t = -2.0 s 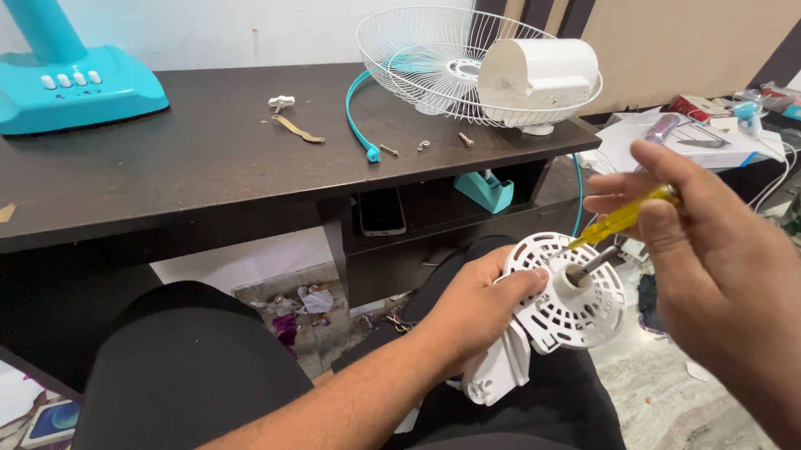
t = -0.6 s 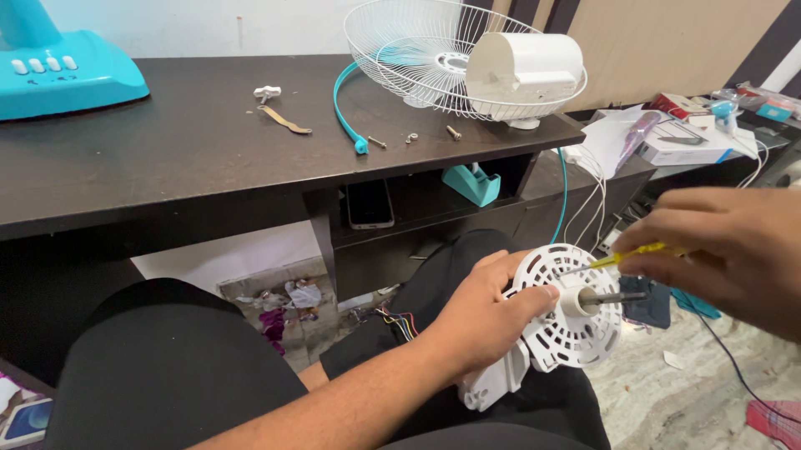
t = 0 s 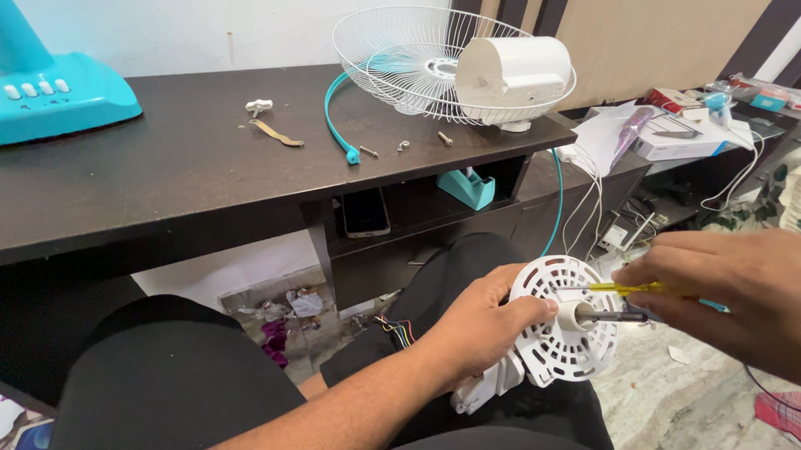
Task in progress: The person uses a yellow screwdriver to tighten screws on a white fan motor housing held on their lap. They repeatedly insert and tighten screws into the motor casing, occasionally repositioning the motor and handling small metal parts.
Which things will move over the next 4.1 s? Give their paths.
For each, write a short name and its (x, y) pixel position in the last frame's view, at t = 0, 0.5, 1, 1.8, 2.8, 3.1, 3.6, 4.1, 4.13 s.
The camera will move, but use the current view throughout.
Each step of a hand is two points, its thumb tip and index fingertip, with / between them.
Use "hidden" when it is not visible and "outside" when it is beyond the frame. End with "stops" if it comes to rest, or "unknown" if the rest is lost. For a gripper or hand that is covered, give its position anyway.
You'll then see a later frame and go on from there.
yellow screwdriver: (626, 289) (633, 296) (642, 303) (633, 311) (681, 272) (673, 288) (664, 298) (679, 318) (680, 318)
fan motor with white housing: (549, 329) (551, 333) (554, 332) (552, 336) (535, 320) (532, 319) (535, 321) (545, 332) (546, 332)
left hand: (553, 305)/(564, 285) (555, 314)/(558, 290) (556, 314)/(560, 286) (554, 321)/(551, 289) (529, 292)/(541, 274) (524, 289)/(539, 275) (530, 293)/(543, 276) (544, 307)/(546, 286) (545, 307)/(546, 287)
right hand: (643, 308)/(625, 282) (626, 309)/(629, 296) (627, 305)/(640, 304) (623, 305)/(626, 305) (650, 278)/(656, 261) (640, 297)/(648, 282) (630, 305)/(641, 294) (652, 316)/(659, 319) (651, 316)/(661, 318)

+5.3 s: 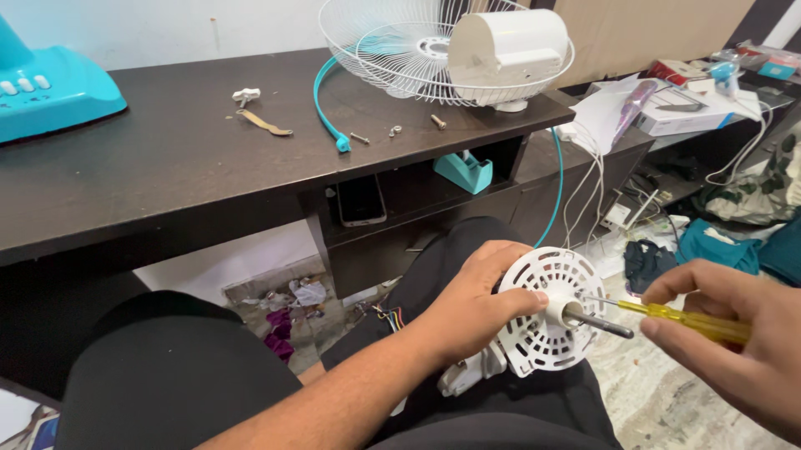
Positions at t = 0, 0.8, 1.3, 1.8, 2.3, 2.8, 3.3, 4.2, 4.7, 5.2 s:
yellow screwdriver: (673, 318) (616, 314) (623, 328) (632, 336) (612, 255) (570, 319) (513, 341) (541, 320) (578, 320) (608, 272)
fan motor with white housing: (537, 320) (532, 322) (539, 332) (543, 331) (510, 291) (477, 267) (457, 264) (431, 264) (442, 279) (494, 289)
left hand: (539, 305)/(543, 269) (538, 311)/(541, 283) (546, 327)/(548, 283) (546, 326)/(549, 282) (500, 263)/(509, 244) (452, 234)/(471, 215) (433, 232)/(453, 224) (405, 246)/(433, 249) (418, 260)/(448, 269) (431, 232)/(481, 240)
right hand: (650, 321)/(662, 311) (638, 332)/(636, 315) (633, 333)/(619, 340) (625, 325)/(579, 336) (630, 262)/(608, 269) (546, 332)/(554, 323) (497, 356)/(501, 343) (516, 320)/(528, 325) (552, 316)/(548, 311) (588, 273)/(571, 280)

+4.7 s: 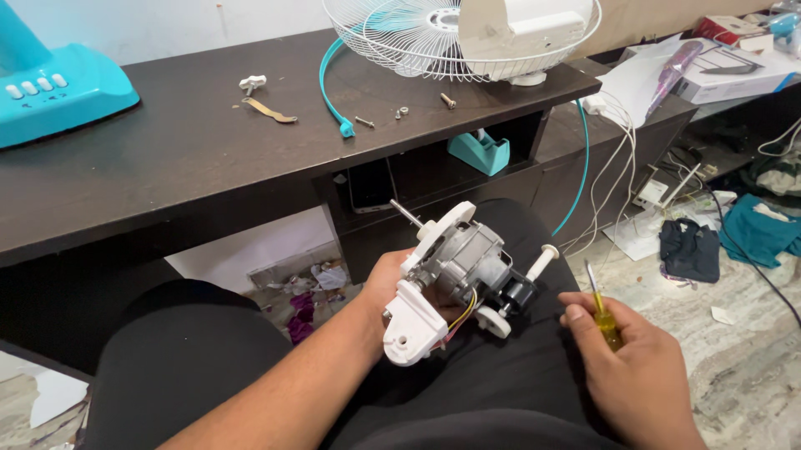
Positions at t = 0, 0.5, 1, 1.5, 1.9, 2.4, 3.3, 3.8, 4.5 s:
yellow screwdriver: (603, 314) (639, 262) (661, 244) (580, 237) (430, 190) (449, 271) (438, 290) (428, 297) (433, 293)
fan motor with white housing: (457, 266) (509, 280) (509, 295) (434, 324) (373, 328) (345, 351) (353, 349) stops
left hand: (432, 247)/(463, 257) (441, 219)/(495, 227) (455, 213)/(512, 260) (475, 245)/(472, 294) (382, 245)/(397, 274) (358, 281)/(367, 300) (364, 282)/(378, 300) stops
right hand: (574, 309)/(570, 302) (616, 263)/(596, 270) (631, 238)/(613, 237) (548, 234)/(539, 235) (403, 198)/(401, 210) (414, 282)/(413, 276) (407, 305)/(404, 293) (405, 310)/(398, 298) (403, 312)/(404, 299)

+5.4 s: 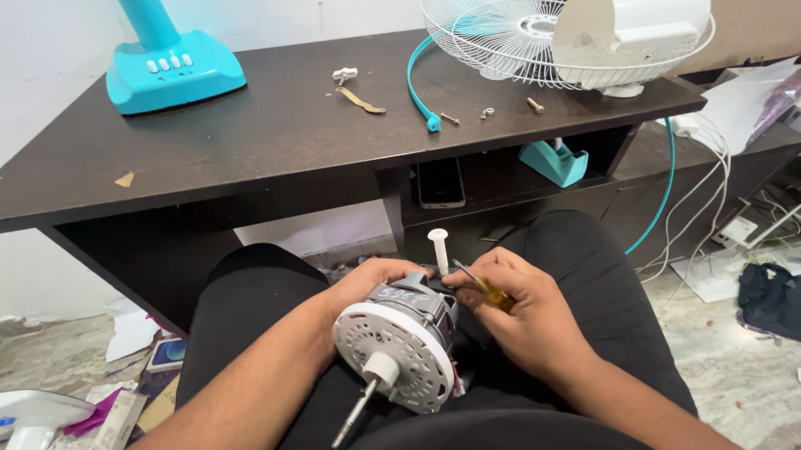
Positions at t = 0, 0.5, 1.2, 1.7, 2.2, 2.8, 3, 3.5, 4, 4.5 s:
yellow screwdriver: (484, 286) (483, 288) (486, 285) (486, 282) (484, 283) (481, 280) (480, 280) (482, 265) (508, 263) (495, 239)
right hand: (462, 297)/(449, 281) (463, 297)/(457, 286) (461, 299)/(452, 289) (460, 298)/(459, 291) (459, 298)/(460, 292) (461, 293)/(459, 287) (461, 293)/(463, 292) (494, 286)/(467, 249) (494, 275)/(503, 262) (491, 254)/(487, 230)

